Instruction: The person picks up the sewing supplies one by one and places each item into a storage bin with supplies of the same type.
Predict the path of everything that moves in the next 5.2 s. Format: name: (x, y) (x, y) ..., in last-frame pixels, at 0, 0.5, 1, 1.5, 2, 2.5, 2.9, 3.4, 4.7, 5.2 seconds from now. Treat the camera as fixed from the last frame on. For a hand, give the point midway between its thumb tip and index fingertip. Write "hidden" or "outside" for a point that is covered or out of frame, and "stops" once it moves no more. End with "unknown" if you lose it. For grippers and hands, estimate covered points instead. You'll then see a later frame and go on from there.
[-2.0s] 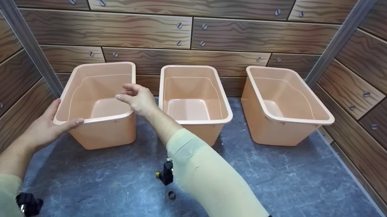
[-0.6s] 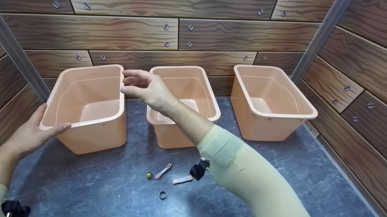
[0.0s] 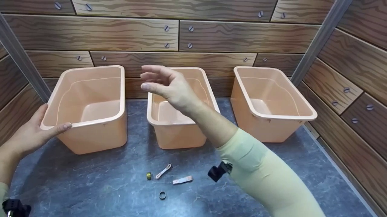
left hand: (70, 114) (69, 115) (67, 115) (68, 114) (68, 114) (73, 108) (115, 106) (150, 110) (168, 107) (169, 108)
right hand: (150, 81) (167, 87) (188, 95) (197, 123) (195, 151) (194, 163) (194, 169) (194, 174) (194, 180) (194, 180)

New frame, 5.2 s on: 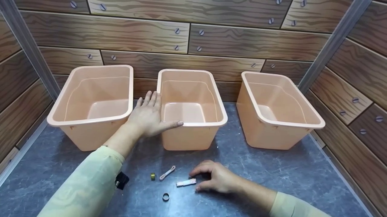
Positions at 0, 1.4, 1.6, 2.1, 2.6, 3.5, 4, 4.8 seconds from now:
flat white folded tape bundle: (186, 183) (187, 182) (187, 182) (188, 182) (188, 180) (204, 155) (210, 128) (205, 102)
right hand: (198, 183) (197, 181) (197, 182) (198, 181) (199, 179) (215, 155) (223, 130) (217, 106)

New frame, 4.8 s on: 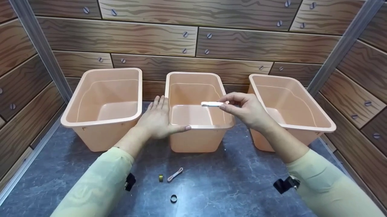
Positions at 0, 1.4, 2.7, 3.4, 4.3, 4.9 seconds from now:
flat white folded tape bundle: (213, 104) (207, 83) (203, 91) (203, 93) (205, 124) (205, 124)
right hand: (225, 108) (217, 88) (213, 95) (213, 97) (212, 95) (213, 93)

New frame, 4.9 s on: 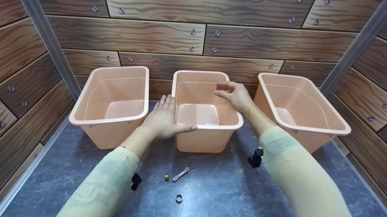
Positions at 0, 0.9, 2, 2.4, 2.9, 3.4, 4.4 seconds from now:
right hand: (221, 93) (224, 96) (219, 116) (218, 126) (221, 139) (217, 152) (201, 165)

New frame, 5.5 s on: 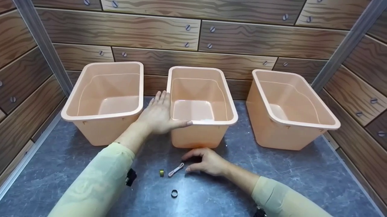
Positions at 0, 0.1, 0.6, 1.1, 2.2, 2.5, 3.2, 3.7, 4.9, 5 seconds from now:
pinkish-white looped tape bundle: (176, 169) (176, 169) (176, 169) (176, 170) (176, 170) (176, 170) (177, 170) (180, 168) (198, 164) (201, 162)
right hand: (190, 165) (189, 166) (188, 169) (188, 171) (188, 170) (188, 170) (189, 168) (192, 167) (211, 164) (214, 161)

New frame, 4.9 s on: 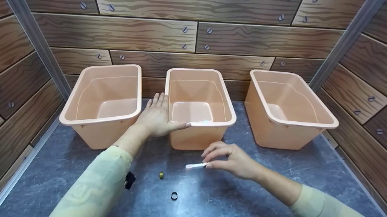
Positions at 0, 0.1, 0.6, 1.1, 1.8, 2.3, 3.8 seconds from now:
pinkish-white looped tape bundle: (197, 166) (199, 163) (211, 140) (212, 126) (213, 107) (209, 95) (205, 91)
right hand: (210, 165) (214, 163) (227, 142) (227, 128) (226, 111) (222, 99) (217, 96)

